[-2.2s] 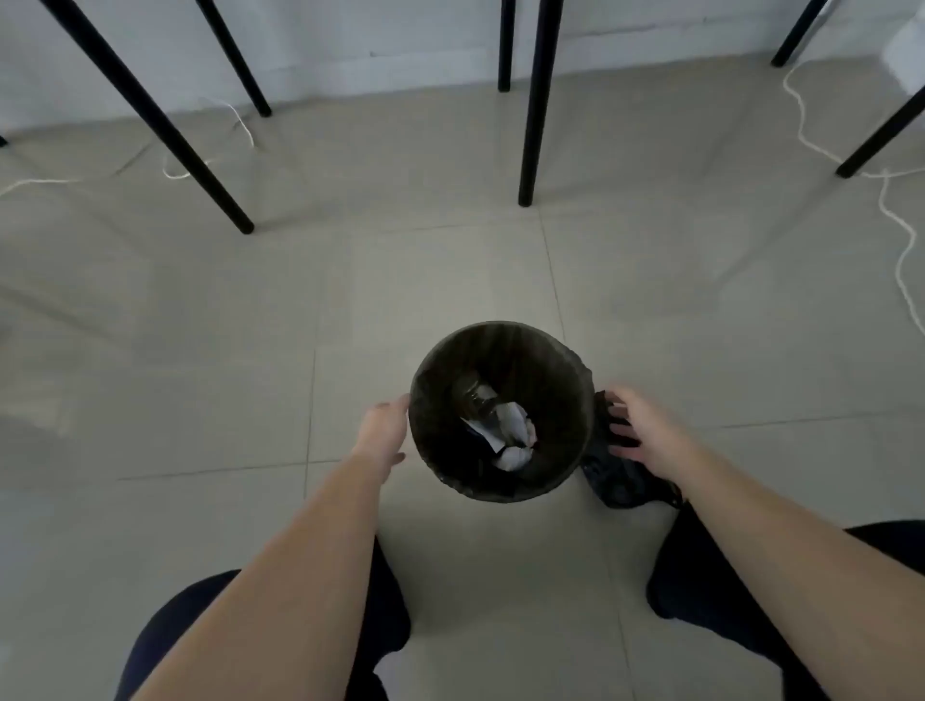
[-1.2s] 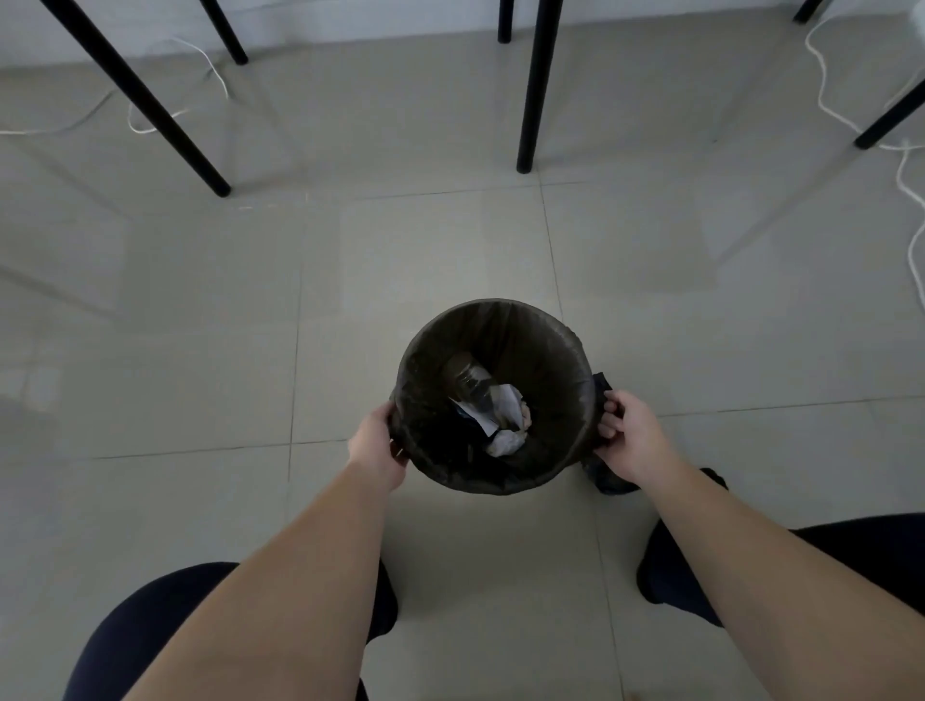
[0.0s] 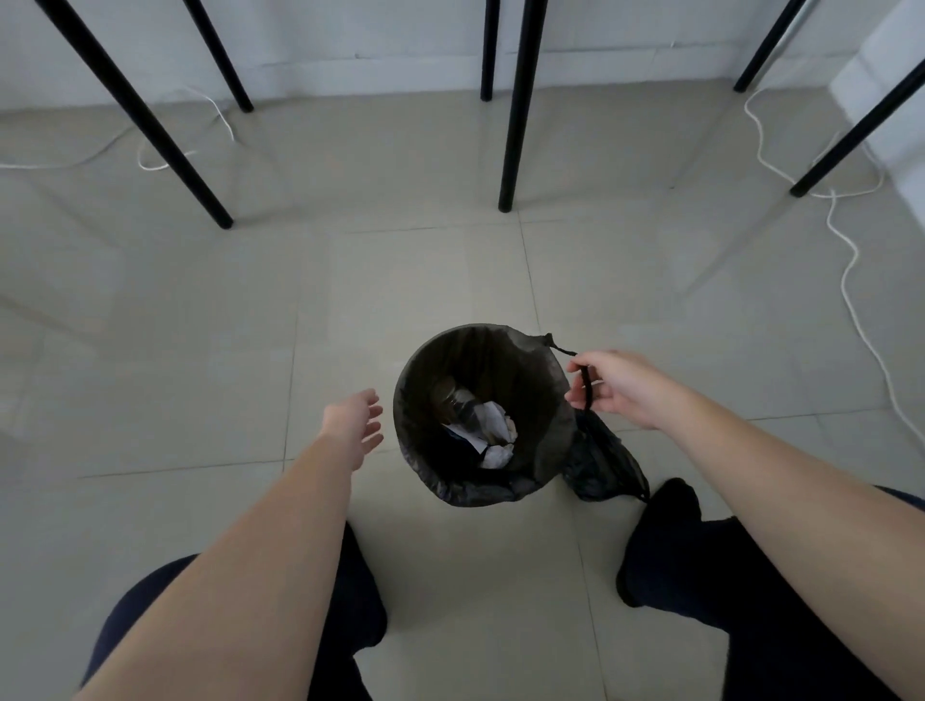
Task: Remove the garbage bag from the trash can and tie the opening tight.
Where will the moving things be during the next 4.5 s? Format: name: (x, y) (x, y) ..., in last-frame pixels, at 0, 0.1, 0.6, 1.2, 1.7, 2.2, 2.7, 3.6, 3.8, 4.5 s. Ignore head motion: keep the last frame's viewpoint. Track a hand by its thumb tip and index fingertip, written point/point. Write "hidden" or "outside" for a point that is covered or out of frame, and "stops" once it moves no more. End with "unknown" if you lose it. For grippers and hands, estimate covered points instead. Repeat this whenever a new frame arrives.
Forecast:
black garbage bag filled with trash: (484, 415) (485, 415) (483, 412) (468, 409) (477, 410) (475, 365) (483, 346) (484, 388) (491, 378) (487, 372)
left hand: (375, 396)/(382, 403) (374, 409)/(382, 415) (406, 425)/(416, 428) (370, 394)/(377, 398) (407, 353)/(403, 363) (415, 269)/(413, 283) (413, 245)/(417, 249) (402, 288)/(413, 276) (425, 283)/(437, 302) (424, 251)/(430, 294)
right hand: (574, 366)/(568, 372) (573, 374)/(567, 380) (566, 372)/(565, 378) (566, 380)/(562, 384) (571, 351)/(563, 357) (546, 301)/(551, 314) (551, 289)/(523, 253) (536, 295)/(531, 313) (542, 286)/(535, 308) (540, 274)/(540, 307)

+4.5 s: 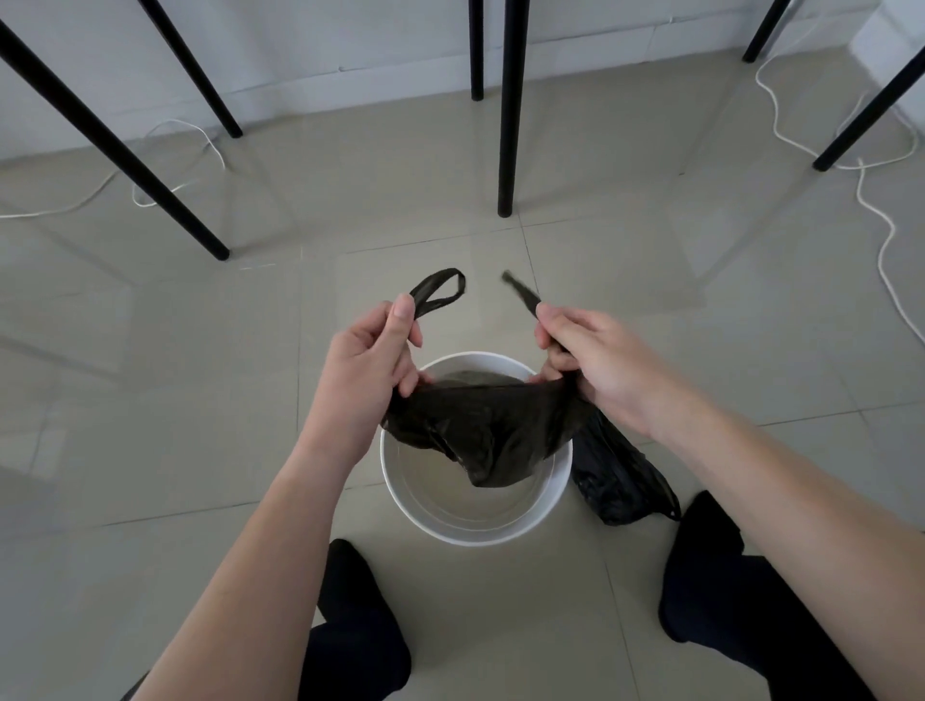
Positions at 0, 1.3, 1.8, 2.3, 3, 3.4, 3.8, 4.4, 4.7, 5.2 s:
black garbage bag filled with trash: (486, 428) (496, 436) (495, 428) (488, 427) (491, 417) (485, 425) (474, 394) (459, 396) (475, 423) (472, 413)
left hand: (406, 300)/(416, 346) (480, 355)/(483, 370) (491, 363)/(496, 373) (472, 354)/(480, 383) (456, 340)/(487, 370) (443, 318)/(464, 317) (403, 310)/(416, 319) (319, 319)/(304, 332) (442, 375)/(444, 381) (452, 361)/(448, 384)
right hand: (539, 310)/(541, 349) (502, 335)/(495, 364) (508, 321)/(493, 346) (544, 314)/(509, 305) (527, 329)/(523, 347) (511, 337)/(489, 324) (553, 303)/(539, 318) (576, 301)/(587, 330) (536, 353)/(530, 361) (520, 368)/(530, 375)

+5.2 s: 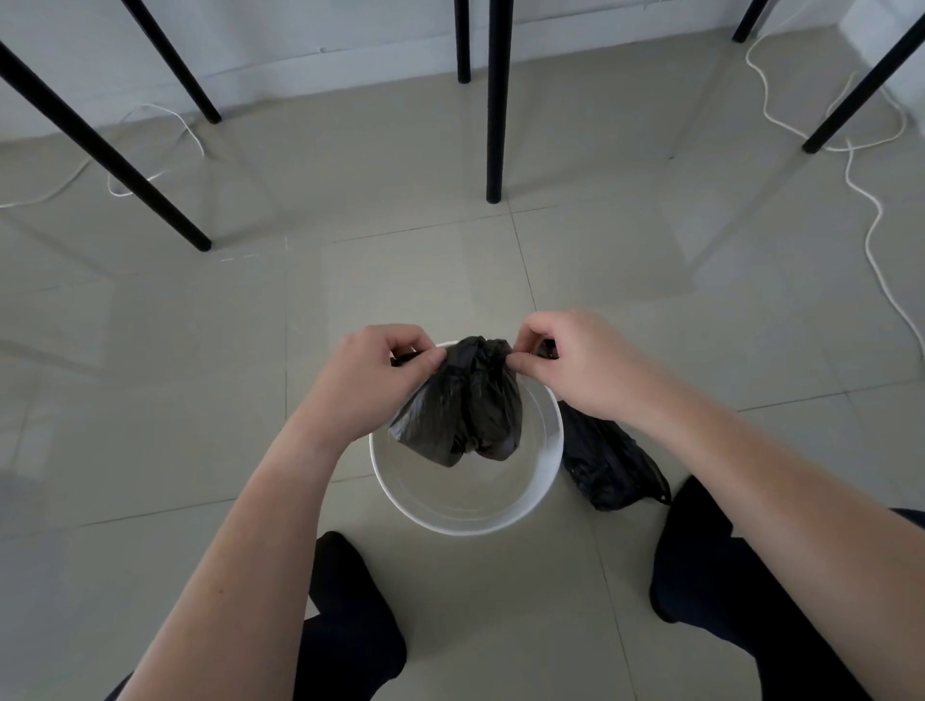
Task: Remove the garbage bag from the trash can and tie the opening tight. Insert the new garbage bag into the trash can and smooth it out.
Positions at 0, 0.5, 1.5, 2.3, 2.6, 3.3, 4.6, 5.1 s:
black garbage bag filled with trash: (460, 403) (459, 380) (503, 398) (698, 385) (681, 403) (659, 410) (652, 381) (652, 381)
left hand: (438, 351)/(434, 374) (407, 335)/(403, 358) (407, 349)/(411, 355) (371, 453)/(388, 441) (369, 451)/(386, 437) (374, 449)/(391, 432) (391, 449)/(400, 428) (392, 449)/(406, 428)
right hand: (508, 357)/(518, 363) (515, 353)/(530, 361) (530, 353)/(526, 338) (735, 362)/(726, 337) (719, 386)/(703, 370) (666, 393)/(664, 371) (596, 450)/(614, 430) (610, 446)/(606, 446)

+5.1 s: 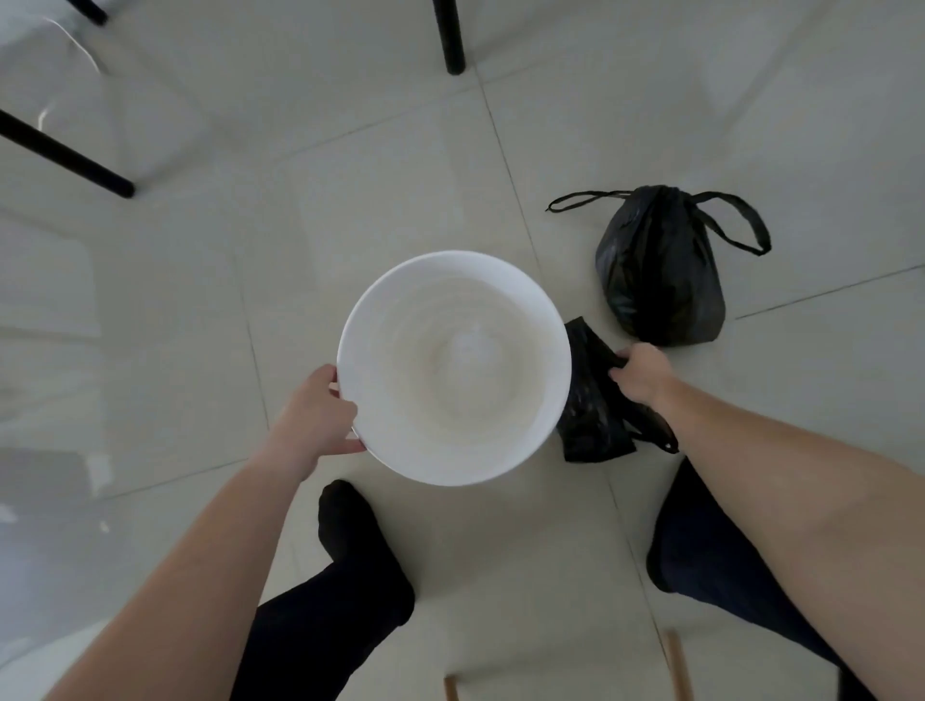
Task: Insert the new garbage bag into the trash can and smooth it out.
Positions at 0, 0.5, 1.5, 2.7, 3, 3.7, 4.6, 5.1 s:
empty black garbage bag: (600, 397) (565, 277) (294, 361) (376, 255) (371, 280) (363, 311) (406, 411) (342, 387)
left hand: (344, 417)/(358, 389) (347, 428)/(362, 397) (272, 328)/(321, 296) (334, 310)/(333, 262) (381, 277)/(278, 189) (206, 281)/(218, 273) (284, 237)/(304, 318) (289, 259)/(266, 265)
right hand: (616, 372)/(612, 370) (618, 254)/(616, 255) (410, 275)/(343, 288) (456, 228)/(437, 198) (433, 242)/(433, 176) (515, 231)/(498, 222) (455, 342)/(434, 345) (448, 350)/(397, 350)

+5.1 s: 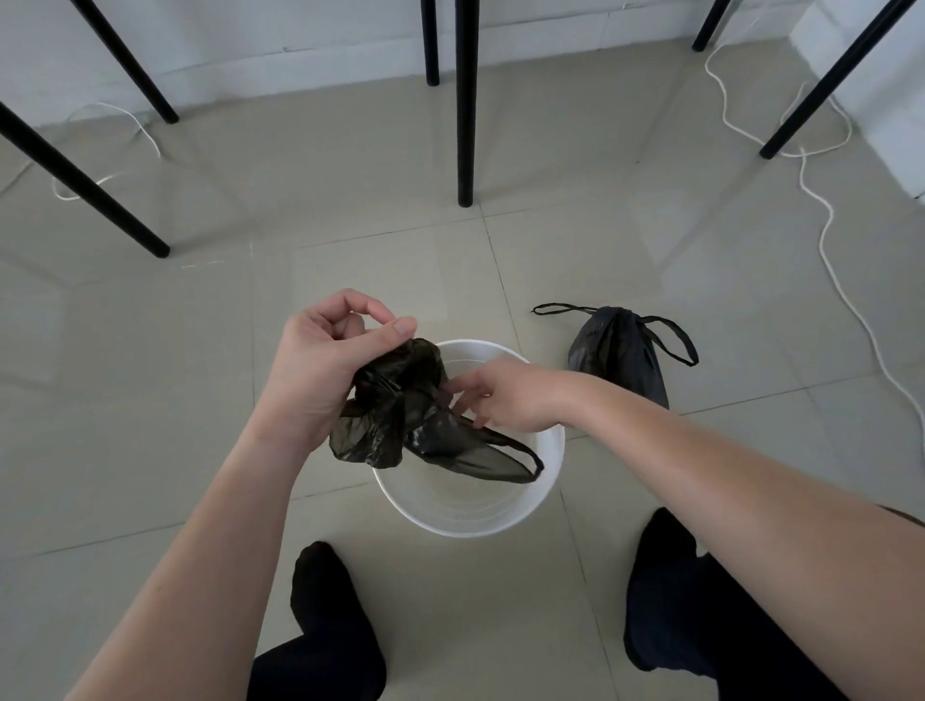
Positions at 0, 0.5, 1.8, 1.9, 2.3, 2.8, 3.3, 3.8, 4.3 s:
empty black garbage bag: (419, 415) (414, 410) (466, 415) (469, 420) (456, 420) (470, 407) (475, 435) (477, 423) (468, 412)
left hand: (414, 321)/(387, 323) (384, 318)/(355, 312) (415, 387)/(405, 389) (399, 378)/(388, 385) (362, 377)/(369, 352) (387, 386)/(388, 343) (339, 434)/(371, 366) (376, 434)/(398, 393) (393, 385)/(411, 364)
right hand: (483, 401)/(440, 400) (435, 417)/(442, 414) (469, 360)/(479, 356) (483, 366)/(493, 363) (517, 382)/(504, 371) (530, 385)/(501, 370) (578, 442)/(547, 361) (555, 379)/(507, 361) (549, 343)/(511, 356)

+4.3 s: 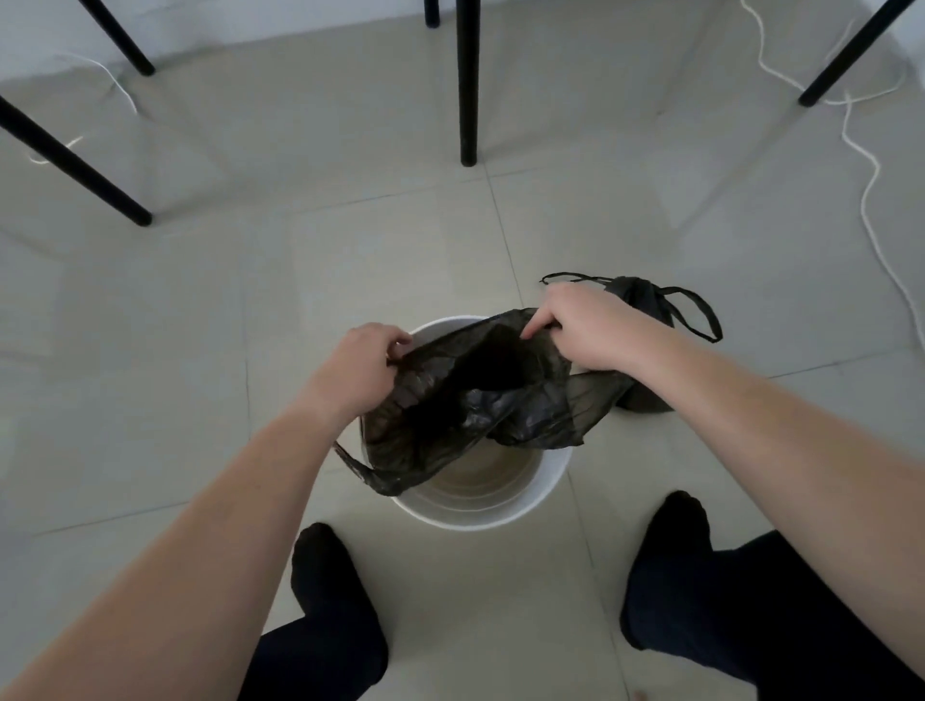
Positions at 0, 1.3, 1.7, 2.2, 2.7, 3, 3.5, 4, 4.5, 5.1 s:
empty black garbage bag: (470, 397) (462, 370) (471, 363) (470, 380) (472, 408) (477, 420) (475, 448) (479, 456) (485, 447) (489, 455)
left hand: (387, 367)/(407, 344) (362, 373)/(387, 341) (361, 344)/(396, 321) (423, 430)/(413, 431) (394, 495)/(402, 481) (399, 519)/(414, 495) (415, 582)/(426, 539) (399, 611)/(430, 544) (367, 586)/(400, 517) (372, 440)/(368, 434)
right hand: (561, 321)/(518, 335) (590, 338)/(574, 347) (586, 316)/(583, 313) (551, 408)/(536, 399) (600, 456)/(597, 468) (597, 504)/(563, 488) (587, 559)/(567, 526) (603, 585)/(574, 535) (624, 543)/(573, 496) (625, 448)/(597, 451)

